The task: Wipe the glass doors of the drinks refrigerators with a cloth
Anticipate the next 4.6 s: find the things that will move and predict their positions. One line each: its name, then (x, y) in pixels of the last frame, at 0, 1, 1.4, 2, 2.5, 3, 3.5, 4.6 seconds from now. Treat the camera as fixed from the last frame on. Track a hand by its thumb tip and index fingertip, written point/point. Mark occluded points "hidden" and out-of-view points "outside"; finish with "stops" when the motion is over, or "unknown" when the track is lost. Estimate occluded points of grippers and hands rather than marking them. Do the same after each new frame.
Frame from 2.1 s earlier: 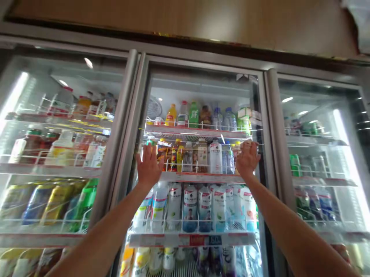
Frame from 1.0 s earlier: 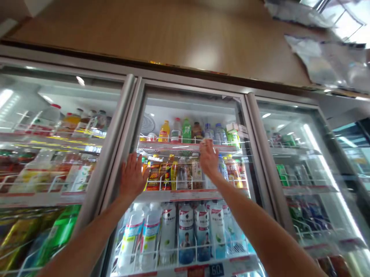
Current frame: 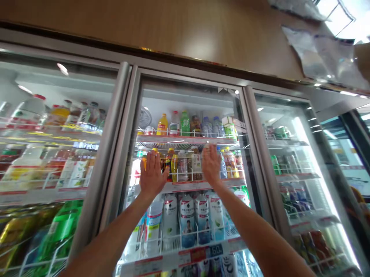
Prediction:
small beige patterned cloth: (209, 151) (203, 164) (213, 162) (201, 169) (216, 168) (230, 165) (234, 165) (194, 176)
left hand: (163, 166)/(156, 153) (167, 169)/(158, 154) (165, 181)/(158, 164) stops
right hand: (206, 161)/(204, 150) (205, 172)/(201, 162) (210, 173)/(208, 162) (204, 179)/(199, 168) (213, 176)/(210, 165) (218, 175)/(217, 164) (223, 173)/(222, 163) (202, 186)/(193, 176)

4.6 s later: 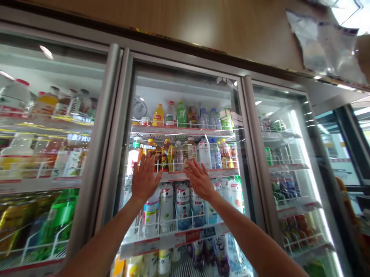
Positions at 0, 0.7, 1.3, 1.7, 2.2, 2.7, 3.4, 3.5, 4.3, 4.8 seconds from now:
small beige patterned cloth: (191, 165) (230, 152) (198, 158) (207, 150) (192, 152) (181, 146) (181, 154) (196, 143) outside outside
left hand: (161, 170)/(154, 155) (161, 170)/(154, 156) (162, 170)/(154, 156) (161, 170)/(154, 156) (161, 170)/(154, 157) (160, 172)/(154, 157) (153, 174)/(153, 160) (136, 174)/(136, 159) outside outside
right hand: (198, 175)/(190, 166) (220, 157)/(220, 148) (202, 168)/(197, 159) (205, 162)/(202, 151) (195, 161)/(191, 150) (181, 158)/(176, 146) (183, 163)/(176, 152) (189, 154)/(187, 143) outside (13, 153)/outside

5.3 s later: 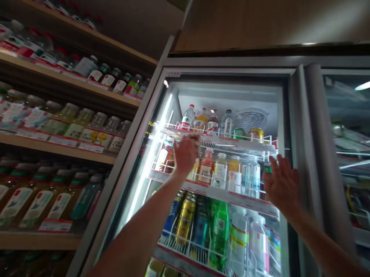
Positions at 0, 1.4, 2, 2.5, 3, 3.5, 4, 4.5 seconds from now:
small beige patterned cloth: (190, 142) (218, 162) (241, 169) (237, 182) (208, 166) (175, 161) (138, 166) (162, 180)
left hand: (198, 145)/(199, 140) (218, 171)/(223, 160) (236, 180)/(243, 169) (229, 190)/(238, 180) (210, 180)/(214, 169) (183, 176)/(184, 165) (152, 174)/(150, 163) (174, 192)/(174, 179)
right hand: (265, 172)/(272, 156) (258, 175)/(265, 162) (260, 176)/(265, 163) (259, 178)/(265, 165) (258, 184)/(265, 170) (250, 187)/(262, 173) (243, 196)/(253, 181) (244, 200)/(252, 183)

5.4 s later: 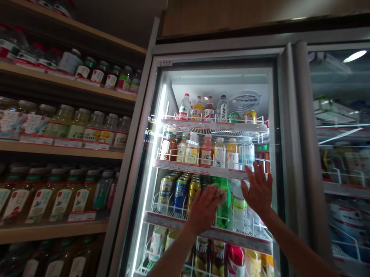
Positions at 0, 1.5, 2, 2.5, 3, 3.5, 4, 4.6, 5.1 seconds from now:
small beige patterned cloth: (216, 194) (209, 152) (220, 130) (206, 121) (191, 122) (157, 134) (197, 146) (183, 151) (196, 173)
left hand: (212, 205)/(218, 193) (209, 163)/(212, 153) (221, 139)/(223, 130) (215, 130)/(216, 121) (202, 129)/(201, 121) (171, 138)/(168, 131) (200, 155)/(201, 146) (189, 162)/(188, 153) (198, 183)/(201, 173)
right hand: (241, 180)/(245, 166) (244, 179)/(247, 165) (264, 167)/(271, 152) (264, 167)/(272, 152) (247, 147)/(252, 133) (243, 148)/(250, 134) (245, 149)/(251, 134) (243, 158)/(247, 144) (240, 169)/(242, 155)

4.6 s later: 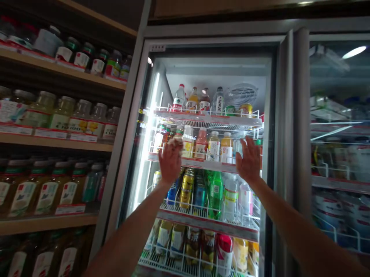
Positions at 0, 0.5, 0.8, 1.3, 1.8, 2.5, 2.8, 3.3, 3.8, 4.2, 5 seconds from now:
small beige patterned cloth: (175, 145) (188, 167) (202, 168) (174, 169) (158, 175) (176, 178) (210, 189) (213, 204) (215, 179) (203, 167) (174, 154)
left hand: (181, 156)/(181, 147) (189, 176)/(193, 167) (200, 178)/(204, 168) (179, 181)/(179, 170) (169, 184)/(167, 173) (185, 189)/(184, 177) (204, 201)/(210, 192) (203, 208)/(211, 201) (210, 188)/(217, 178) (203, 178)/(207, 168) (177, 167)/(175, 157)
right hand: (235, 152)/(240, 138) (232, 164)/(235, 149) (228, 173)/(229, 159) (227, 181)/(230, 167) (231, 190)/(235, 176) (233, 192)/(238, 178) (234, 194)/(238, 179) (235, 195)/(238, 180) (235, 195)/(238, 180) (230, 175)/(235, 160) unknown

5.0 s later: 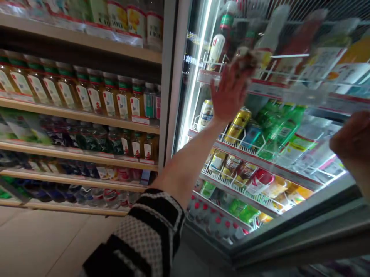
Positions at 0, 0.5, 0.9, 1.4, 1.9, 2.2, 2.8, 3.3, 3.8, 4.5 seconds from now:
small beige patterned cloth: (245, 62) (299, 86) (350, 70) (331, 40) (219, 66) (304, 113) (304, 79) (309, 152) (275, 147) (272, 86)
left hand: (245, 85)/(243, 70) (278, 106)/(301, 91) (320, 97)/(360, 71) (315, 71)/(345, 39) (228, 82)/(225, 64) (292, 132)/(320, 112) (254, 117)/(248, 85) (258, 115)/(247, 86) (238, 128)/(239, 106) (204, 131)/(199, 113)

